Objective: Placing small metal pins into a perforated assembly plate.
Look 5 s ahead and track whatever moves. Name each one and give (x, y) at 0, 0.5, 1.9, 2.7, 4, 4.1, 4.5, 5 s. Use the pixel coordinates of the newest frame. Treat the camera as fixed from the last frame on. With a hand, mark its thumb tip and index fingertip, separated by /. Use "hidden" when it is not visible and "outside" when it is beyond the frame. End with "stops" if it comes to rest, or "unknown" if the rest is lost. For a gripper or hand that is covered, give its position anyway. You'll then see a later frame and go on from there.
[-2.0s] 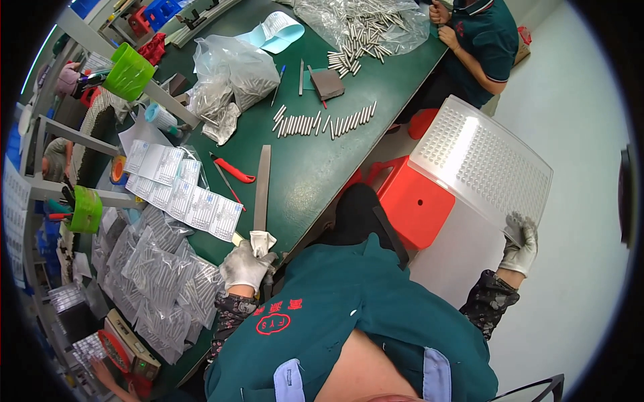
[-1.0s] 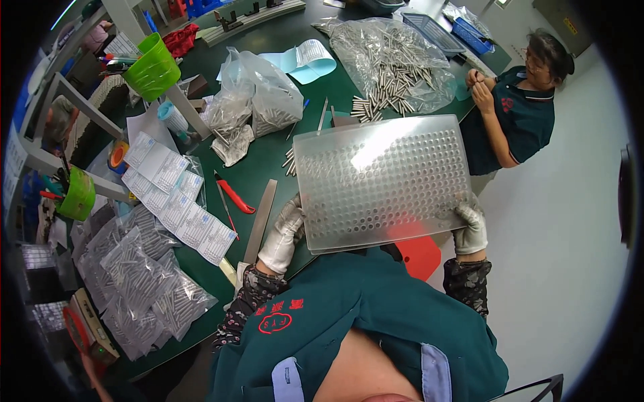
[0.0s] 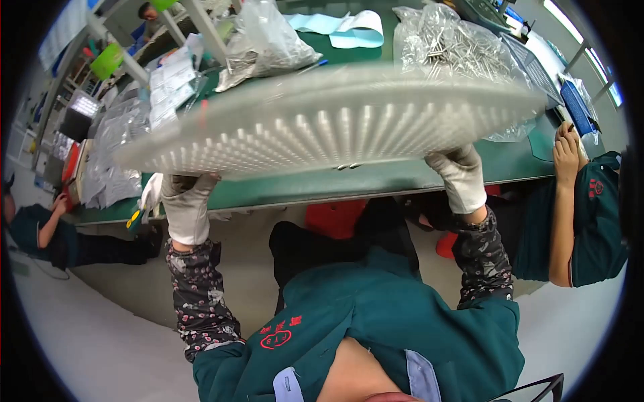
clear perforated assembly plate: (332, 126) (332, 247) (243, 211) (232, 201) (234, 214) (236, 214) (266, 199) (268, 199)
plain clear plastic sheet: (332, 126) (332, 248) (243, 212) (232, 202) (234, 215) (236, 215) (266, 200) (268, 199)
small metal pin: (359, 162) (359, 162) (359, 162) (359, 162) (358, 167) (359, 168) (368, 163) (374, 141)
left hand: (208, 171)/(199, 162) (237, 232)/(232, 217) (196, 295)/(194, 272) (192, 280)/(193, 261) (195, 294)/(194, 276) (196, 293)/(195, 275) (209, 274)/(205, 255) (216, 268)/(212, 251)
right hand: (429, 163)/(432, 140) (415, 194)/(414, 187) (380, 173)/(379, 146) (462, 322)/(457, 319) (366, 166)/(363, 153) (366, 166)/(363, 154) (373, 165)/(379, 158) (376, 145)/(371, 136)

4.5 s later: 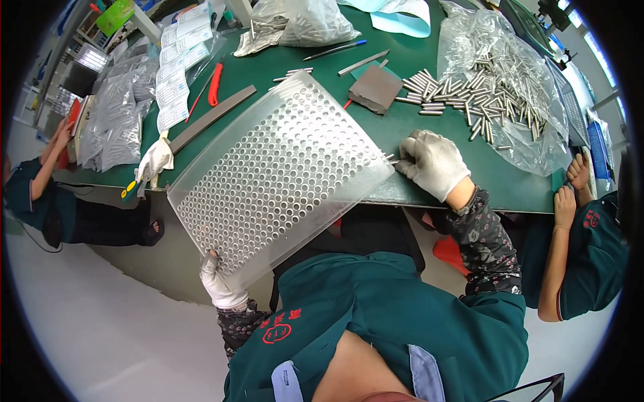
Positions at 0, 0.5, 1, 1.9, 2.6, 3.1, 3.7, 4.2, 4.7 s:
clear perforated assembly plate: (279, 179) (282, 179) (281, 179) (290, 166) (300, 155) (319, 144) (316, 125) (315, 128) (317, 119)
plain clear plastic sheet: (279, 180) (282, 179) (279, 178) (286, 166) (300, 156) (319, 148) (316, 129) (313, 133) (315, 123)
small metal pin: (397, 162) (412, 143) (405, 137) (398, 136) (420, 138) (437, 143) (435, 133) (430, 129) (438, 131)
left hand: (208, 255)/(206, 231) (217, 250)/(213, 229) (213, 257)/(210, 234) (214, 249)/(211, 218) (221, 236)/(217, 205) (248, 202)/(238, 168) (218, 180)/(220, 151) (209, 179)/(209, 147) (204, 176)/(206, 149)
right hand: (404, 166)/(410, 159) (414, 148)/(410, 137) (407, 132)/(399, 116) (404, 146)/(395, 132) (417, 141)/(421, 137) (439, 141)/(433, 144) (432, 124)/(423, 130) (441, 123)/(419, 125) (447, 117)/(432, 131)

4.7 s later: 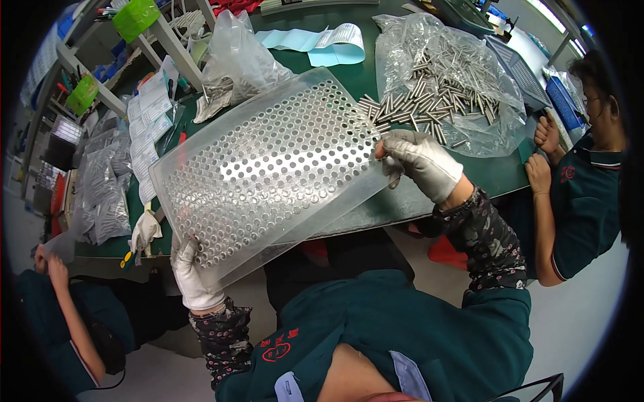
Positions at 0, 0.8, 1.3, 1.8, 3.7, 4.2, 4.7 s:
clear perforated assembly plate: (272, 174) (273, 149) (273, 148) (376, 97) (284, 148) (312, 139) (273, 161)
plain clear plastic sheet: (270, 179) (270, 151) (270, 149) (173, 172) (170, 149) stops
small metal pin: (385, 153) (410, 140) (425, 133) hidden (400, 152) (415, 162) (358, 185)
left hand: (190, 240)/(187, 215) (200, 192)/(204, 175) (195, 197)/(201, 180) (132, 236)/(138, 215) (228, 225)/(241, 204) (331, 206)/(338, 171) (309, 203)/(318, 174)
right hand: (386, 140)/(378, 156) (392, 139)/(388, 144) (402, 135)/(409, 135) (486, 134)/(481, 131) (382, 153)/(383, 152) (400, 159)/(400, 165) (347, 193)/(348, 181)

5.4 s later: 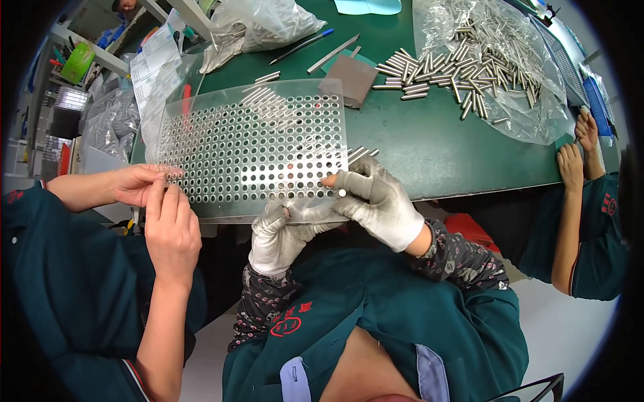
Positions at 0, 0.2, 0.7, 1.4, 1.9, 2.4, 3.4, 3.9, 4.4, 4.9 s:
clear perforated assembly plate: (254, 153) (249, 149) (239, 153) (237, 156) (242, 157) (248, 155) (254, 145) (255, 145) (248, 143) (248, 146)
small metal pin: (341, 191) (380, 147) (374, 151) (330, 177) (335, 180) (329, 189) hidden hidden hidden hidden
left hand: (280, 209)/(309, 179) (275, 210)/(295, 176) (276, 207)/(293, 166) (272, 215)/(308, 169) (277, 211)/(310, 169) (272, 214)/(294, 164) (258, 211)/(277, 162) (264, 210)/(286, 161) (259, 212)/(276, 164) (257, 212)/(272, 161)
right hand: (340, 206)/(332, 177) (382, 159)/(380, 141) (389, 156)/(393, 152) (338, 178)/(336, 168) (349, 180)/(343, 170) (326, 184)/(325, 176) (333, 186)/(318, 178) (337, 183)/(322, 177) (332, 179)/(319, 175) (330, 177)/(316, 171)

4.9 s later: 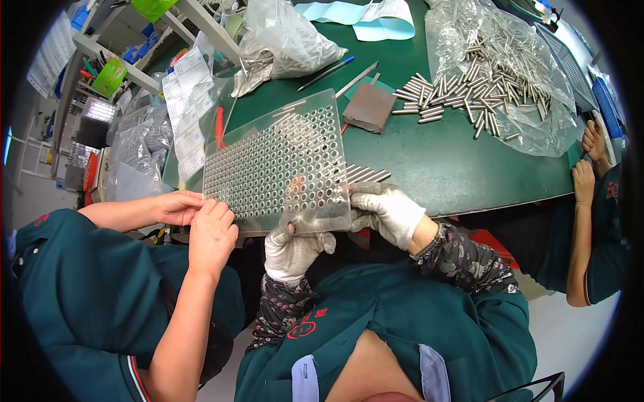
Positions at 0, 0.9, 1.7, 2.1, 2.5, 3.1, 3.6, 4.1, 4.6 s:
clear perforated assembly plate: (279, 168) (274, 164) (275, 165) (276, 167) (277, 171) (270, 171) (321, 161) (323, 177) (314, 175)
small metal pin: hidden hidden (375, 191) (400, 181) hidden hidden hidden hidden hidden
left hand: (287, 228)/(300, 182) (298, 210)/(316, 167) (299, 215)/(314, 169) (300, 231)/(315, 176) (301, 232)/(315, 182) (291, 252)/(314, 190) (283, 230)/(296, 190) (227, 251)/(262, 200) (290, 228)/(283, 189)
right hand: (354, 198)/(341, 192) (364, 195)/(352, 183) (385, 195)/(373, 180) (405, 163)/(398, 157) (373, 174)/(343, 151) (357, 144)/(340, 132) (461, 153)/(463, 131) (427, 147)/(423, 159) (425, 137)/(418, 139)

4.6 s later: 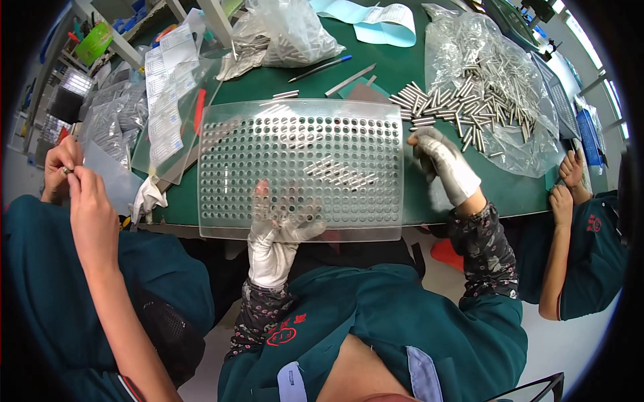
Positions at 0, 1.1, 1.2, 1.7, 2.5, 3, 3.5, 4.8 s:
small metal pin: hidden (381, 147) (382, 148) (397, 145) (398, 145) (393, 149) (390, 149) (388, 154)
left hand: (274, 226)/(267, 183) (271, 224)/(265, 184) (269, 223)/(265, 184) (268, 224)/(264, 184) (262, 224)/(260, 184) (260, 233)/(251, 184) (262, 233)/(250, 181) (255, 230)/(245, 182)
right hand: (421, 145)/(411, 146) (389, 151)/(385, 140) (389, 154)/(386, 141) (388, 155)/(407, 109) (389, 155)/(405, 122) (390, 156)/(384, 141) (393, 163)/(381, 145) (392, 157)/(380, 149)

